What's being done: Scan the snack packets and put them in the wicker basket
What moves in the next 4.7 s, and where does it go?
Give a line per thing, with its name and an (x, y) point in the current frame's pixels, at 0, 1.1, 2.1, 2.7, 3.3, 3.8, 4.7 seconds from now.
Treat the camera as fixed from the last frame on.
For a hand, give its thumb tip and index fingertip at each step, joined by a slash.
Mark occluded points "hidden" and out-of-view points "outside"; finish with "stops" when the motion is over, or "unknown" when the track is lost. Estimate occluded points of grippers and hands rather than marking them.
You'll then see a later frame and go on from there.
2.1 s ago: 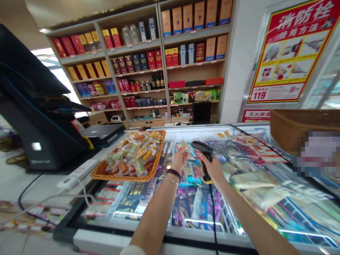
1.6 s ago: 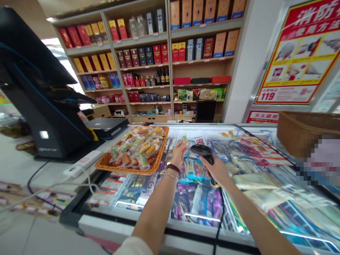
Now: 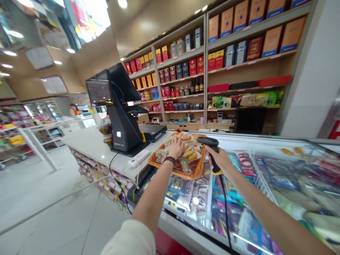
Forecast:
black and yellow barcode scanner: (212, 149) outside (299, 176) (269, 173) (266, 174) (261, 171) (264, 173)
clear snack packet with red label: hidden hidden (253, 163) (232, 155) stops
left hand: (186, 141)/(183, 137) outside (258, 169)/(254, 166) (234, 154)/(229, 153) (235, 152)/(229, 154) unknown
right hand: (201, 144)/(210, 153) outside (283, 162)/(294, 178) (254, 164)/(263, 178) (252, 167)/(262, 182) (247, 167)/(258, 181) (250, 167)/(261, 182)

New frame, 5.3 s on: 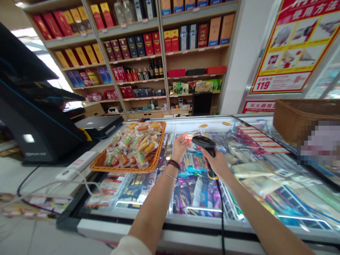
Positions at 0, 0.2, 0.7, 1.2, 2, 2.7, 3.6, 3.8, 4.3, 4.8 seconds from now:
black and yellow barcode scanner: (207, 148) (207, 148) (210, 146) (198, 130) (235, 143) (222, 145) (211, 146) stops
clear snack packet with red label: (188, 138) (187, 138) (184, 136) (132, 125) hidden hidden hidden hidden hidden hidden
clear snack packet with reddish snack: hidden hidden hidden hidden (198, 135) (193, 140) (189, 137) stops
left hand: (193, 142)/(187, 134) (193, 142)/(187, 134) (190, 137)/(182, 128) (135, 127)/(131, 120) (198, 141)/(198, 135) (194, 133)/(191, 138) (191, 134)/(188, 133) stops
right hand: (198, 147)/(206, 157) (198, 147)/(206, 158) (200, 141)/(207, 151) (188, 128)/(195, 133) (226, 136)/(231, 143) (214, 141)/(220, 150) (206, 151)/(214, 159) (206, 150)/(214, 159) (205, 151)/(213, 159) (205, 151)/(212, 158)

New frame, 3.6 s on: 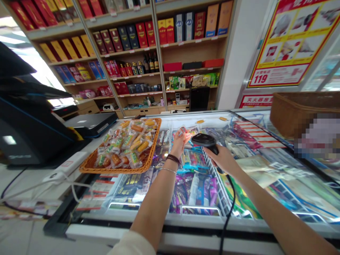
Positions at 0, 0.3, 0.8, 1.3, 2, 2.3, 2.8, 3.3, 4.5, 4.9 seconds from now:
black and yellow barcode scanner: (207, 143) (207, 143) (206, 143) (206, 143) (207, 142) (207, 142) (208, 142) hidden (236, 139) (217, 140)
clear snack packet with reddish snack: (185, 134) (185, 133) (184, 132) (185, 132) (186, 130) (186, 130) (157, 126) (126, 122) hidden hidden
clear snack packet with green label: hidden hidden (194, 131) (194, 131) (194, 131) (194, 131) hidden hidden hidden (185, 134)
right hand: (202, 148)/(210, 156) (202, 147)/(210, 157) (201, 148)/(209, 156) (201, 148)/(208, 155) (201, 147)/(208, 154) (201, 147)/(208, 154) (198, 141)/(206, 151) unknown

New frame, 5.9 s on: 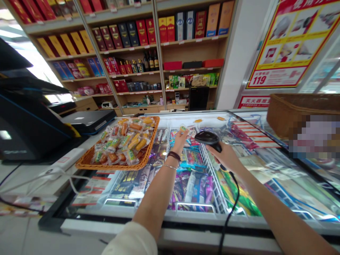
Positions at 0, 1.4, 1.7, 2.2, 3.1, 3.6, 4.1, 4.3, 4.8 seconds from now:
black and yellow barcode scanner: (210, 141) (162, 128) (177, 131) (226, 140) (209, 140) stops
right hand: (204, 144)/(211, 152) (152, 123)/(160, 129) (166, 128)/(175, 134) (218, 132)/(221, 140) (201, 140)/(206, 150) stops

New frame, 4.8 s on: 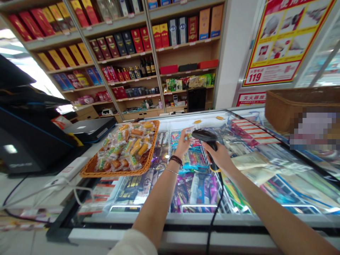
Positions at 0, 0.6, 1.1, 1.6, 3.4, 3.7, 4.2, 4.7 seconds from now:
black and yellow barcode scanner: (207, 141) (208, 141) (207, 143) (175, 128) (211, 139) (200, 145) (199, 146) (188, 131)
clear snack packet with yellow snack: (188, 135) (188, 135) (188, 135) (129, 119) hidden hidden hidden hidden
yellow snack packet with green label: (197, 121) (197, 121) (197, 121) (197, 121) (186, 135) (178, 136) (178, 137) hidden
left hand: (193, 139)/(190, 129) (195, 138)/(190, 129) (194, 138)/(188, 129) (133, 118)/(131, 116) (187, 132)/(184, 135) (180, 134)/(177, 134) (177, 133)/(176, 131) unknown
right hand: (198, 141)/(207, 151) (199, 141)/(207, 152) (197, 139)/(205, 148) (163, 127)/(169, 130) (201, 138)/(209, 148) (194, 149)/(202, 156) (193, 150)/(204, 158) (178, 129)/(186, 137)

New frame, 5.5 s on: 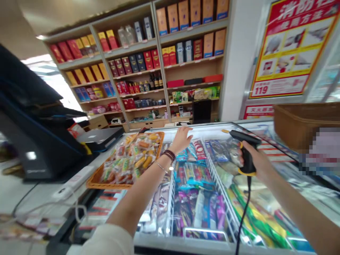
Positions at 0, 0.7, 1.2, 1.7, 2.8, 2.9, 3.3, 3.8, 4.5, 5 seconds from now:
black and yellow barcode scanner: (226, 147) (268, 153) (245, 153) (215, 160) (205, 154) (204, 153) (173, 152) (183, 166) (175, 167) (169, 162)
clear snack packet with orange-yellow snack: (226, 131) (228, 132) (204, 145) (194, 151) (179, 144) (177, 144) (124, 142) hidden hidden hidden
left hand: (189, 136)/(193, 130) (229, 136)/(230, 135) (210, 145)/(206, 141) (200, 148)/(195, 143) unknown

